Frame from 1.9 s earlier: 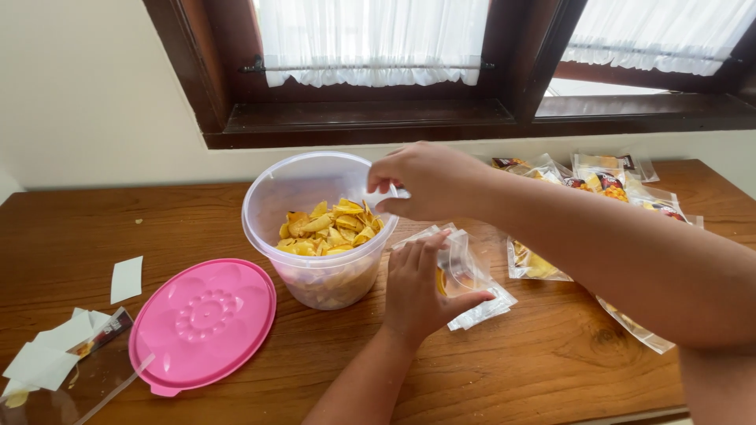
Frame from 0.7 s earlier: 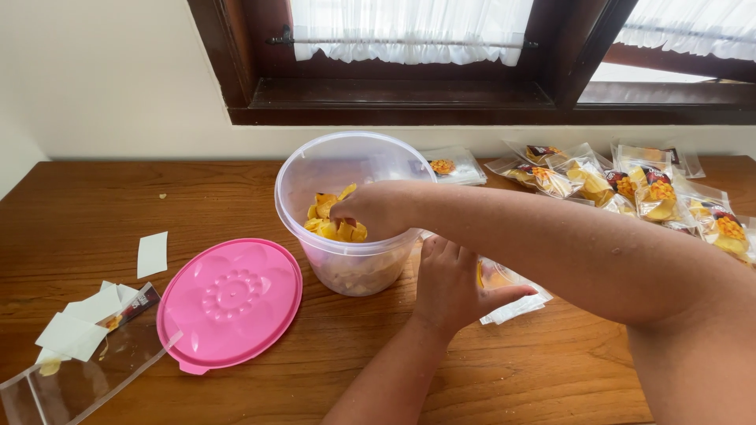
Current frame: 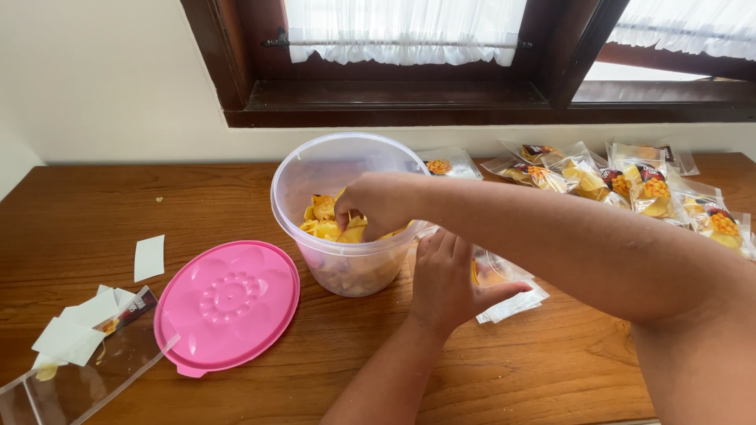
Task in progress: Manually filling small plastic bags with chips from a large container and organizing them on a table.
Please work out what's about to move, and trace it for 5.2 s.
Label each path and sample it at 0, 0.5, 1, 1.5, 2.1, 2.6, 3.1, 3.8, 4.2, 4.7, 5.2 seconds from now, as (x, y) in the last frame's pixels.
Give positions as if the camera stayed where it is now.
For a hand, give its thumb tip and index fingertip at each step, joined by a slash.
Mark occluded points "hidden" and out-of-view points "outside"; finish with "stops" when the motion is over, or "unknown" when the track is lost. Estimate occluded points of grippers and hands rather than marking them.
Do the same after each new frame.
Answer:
clear labeled chip bag: (483, 269) (486, 252) (489, 249) (479, 247) (475, 246) (472, 247) (477, 250) (468, 252) stops
handful of yellow chips: (356, 224) (410, 167) (543, 219) (505, 223) (506, 223) (505, 229) (515, 230) (476, 246) hidden hidden hidden
left hand: (521, 284)/(482, 228) (530, 285)/(482, 218) (528, 276)/(476, 218) (522, 272)/(464, 217) (515, 267)/(457, 216) (514, 266)/(456, 215) (519, 273)/(462, 217) (508, 267)/(457, 214) (497, 264)/(458, 215) (487, 264)/(453, 213) (478, 250)/(451, 209)
right hand: (366, 240)/(347, 228) (410, 171)/(404, 146) (544, 226)/(542, 200) (504, 228)/(498, 198) (504, 220)/(497, 195) (521, 231)/(505, 217) (527, 225)/(509, 212) (500, 228)/(483, 230) (524, 268)/(478, 251) (503, 261)/(468, 248) (501, 253)/(465, 247)

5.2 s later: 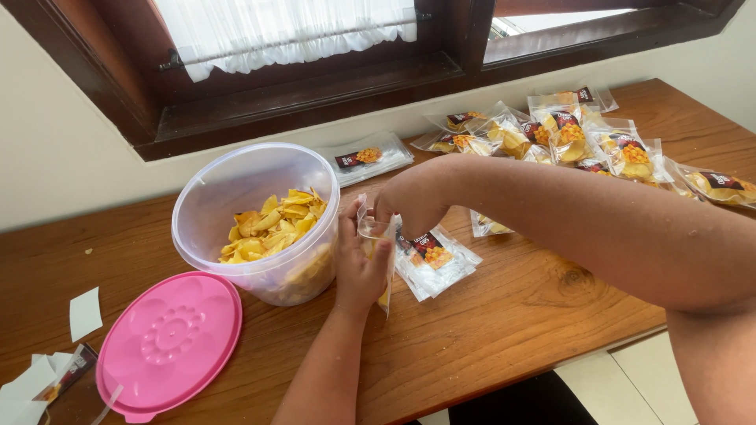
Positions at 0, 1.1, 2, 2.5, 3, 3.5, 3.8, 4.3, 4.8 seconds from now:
clear labeled chip bag: (377, 246) (389, 317) (355, 308) (406, 259) (375, 237) (380, 236) (381, 237) (379, 239) (377, 243)
handful of yellow chips: hidden hidden hidden (260, 208) (394, 191) (382, 197) (409, 206) (378, 231) (374, 245)
left hand: (385, 237)/(357, 201) (423, 269)/(404, 235) (438, 315)/(410, 264) (426, 268)/(395, 212) (414, 240)/(345, 192) (414, 239)/(341, 191) (417, 241)/(347, 191) stops
right hand: (407, 236)/(379, 236) (292, 266)/(253, 245) (274, 265)/(245, 253) (277, 217)/(264, 191) (406, 209)/(394, 169) (390, 202)/(392, 185) (411, 191)/(407, 189) (395, 222)/(387, 211) (417, 224)/(377, 238)

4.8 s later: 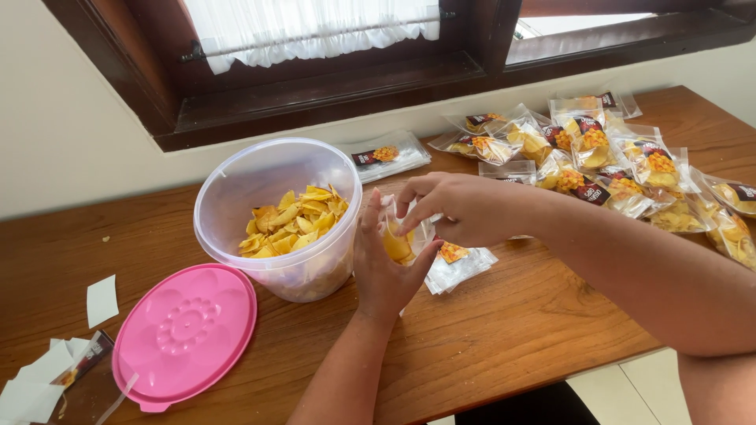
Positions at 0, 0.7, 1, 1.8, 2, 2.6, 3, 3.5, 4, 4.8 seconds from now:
clear labeled chip bag: (400, 240) (404, 234) (415, 230) (484, 253) (456, 227) (451, 236) (456, 242) (464, 240) (474, 238) (483, 239)
left hand: (436, 240)/(373, 189) (429, 235)/(364, 191) (439, 240)/(370, 192) (476, 315)/(431, 241) (454, 256)/(413, 197) (448, 244)/(423, 224) (437, 237)/(437, 226) (432, 230)/(442, 220) (451, 237)/(459, 235) (453, 237)/(452, 241)
right hand: (443, 222)/(401, 235) (423, 231)/(391, 210) (421, 246)/(416, 201) (494, 302)/(488, 242) (466, 259)/(452, 207) (458, 241)/(448, 216) (452, 237)/(448, 225) (461, 241)/(463, 232) (455, 246)/(463, 241) (456, 246)/(469, 247)

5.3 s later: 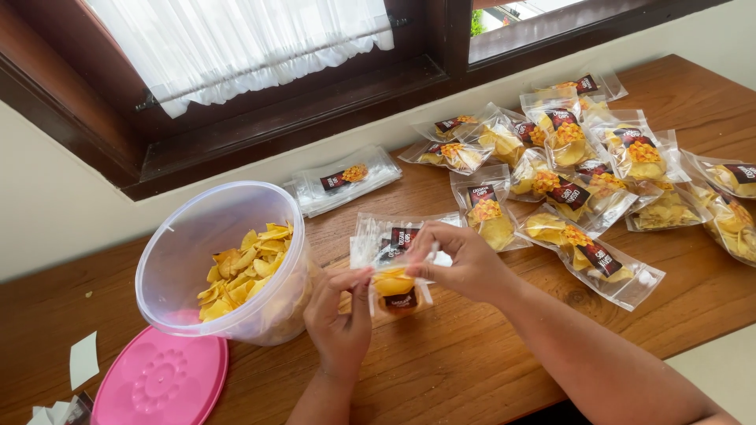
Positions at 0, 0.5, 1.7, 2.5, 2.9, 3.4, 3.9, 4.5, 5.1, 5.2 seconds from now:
clear labeled chip bag: (397, 287) (389, 283) (522, 173) (521, 166) stops
clear labeled chip bag: hidden hidden (419, 237) (417, 235) (417, 242) (427, 225) (431, 288) (447, 336) (383, 247) (380, 250)
left hand: (367, 279)/(368, 274) (367, 277)/(369, 277) (392, 288)/(371, 258) (399, 292)/(383, 258) (398, 282)/(370, 243) (361, 264)/(343, 246) (375, 275)/(355, 246) (389, 279)/(377, 266) (401, 287)/(392, 273) (409, 290)/(387, 289)
right hand: (407, 274)/(420, 267) (404, 273)/(408, 264) (495, 194)/(516, 154) (464, 248)/(447, 250) (446, 229)/(446, 233) (440, 240)/(445, 236) (458, 302)/(447, 313) (422, 287)/(421, 279) (424, 247)/(418, 242) (406, 290)/(391, 279)

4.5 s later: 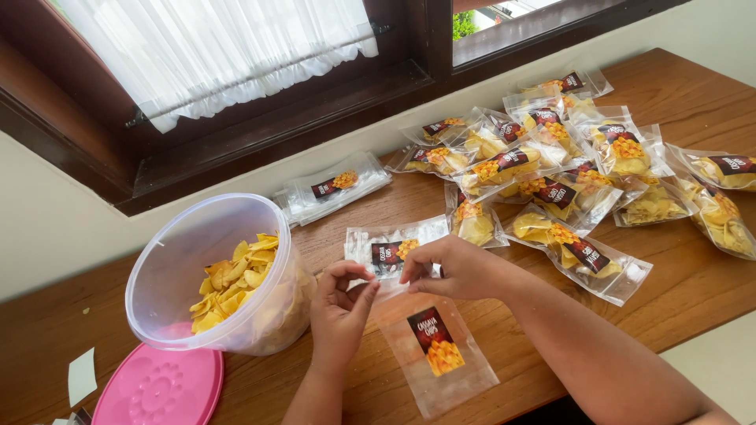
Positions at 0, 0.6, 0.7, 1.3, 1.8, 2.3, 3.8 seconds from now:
clear labeled chip bag: (435, 340) (368, 253) (365, 257) (363, 256) (371, 252) (396, 241) (379, 284)
left hand: (375, 285)/(363, 273) (387, 293)/(377, 280) (394, 295)/(374, 295) (408, 314)/(369, 296) (409, 315)/(380, 291) (387, 295)/(382, 298) (404, 291)/(368, 263)
right hand: (408, 291)/(407, 284) (408, 252)/(402, 248) (391, 295)/(375, 286) (396, 310)/(375, 279) (392, 309)/(372, 283) (390, 290)/(396, 295) (397, 284)/(374, 291)

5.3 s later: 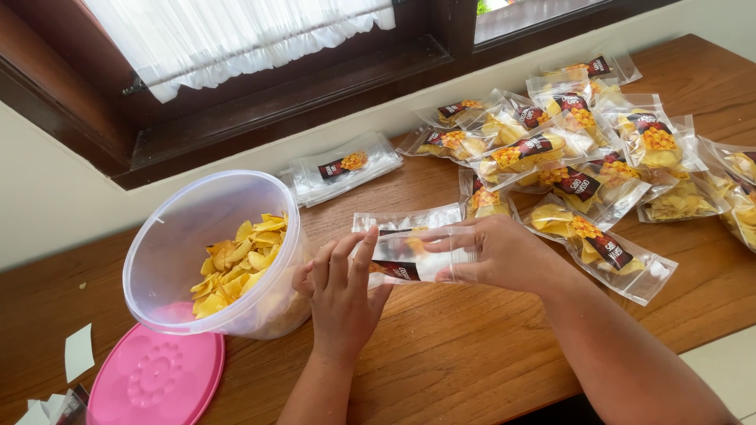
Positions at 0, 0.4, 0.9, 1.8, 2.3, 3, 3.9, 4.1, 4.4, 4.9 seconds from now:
clear labeled chip bag: (408, 255) (411, 280) (360, 300) (406, 304) (418, 306) (406, 302) (356, 286) (362, 284) stops
handful of yellow chips: hidden hidden hidden hidden hidden (247, 282) (365, 251) (388, 250) (392, 252) (358, 271)
left hand: (384, 278)/(373, 233) (436, 288)/(411, 247) (412, 303)/(342, 262) (416, 307)/(395, 273) (418, 306)/(401, 273) (412, 308)/(389, 274) (407, 308)/(334, 252) (409, 306)/(336, 250) (411, 308)/(335, 250) (406, 303)/(329, 250)
right hand: (440, 279)/(424, 246) (411, 295)/(415, 274) (441, 276)/(441, 271) (230, 269)/(206, 247) (282, 285)/(252, 271) (273, 288)/(243, 286) (369, 274)/(371, 240) (391, 279)/(393, 237) (390, 275)/(401, 238) (345, 282)/(355, 252)

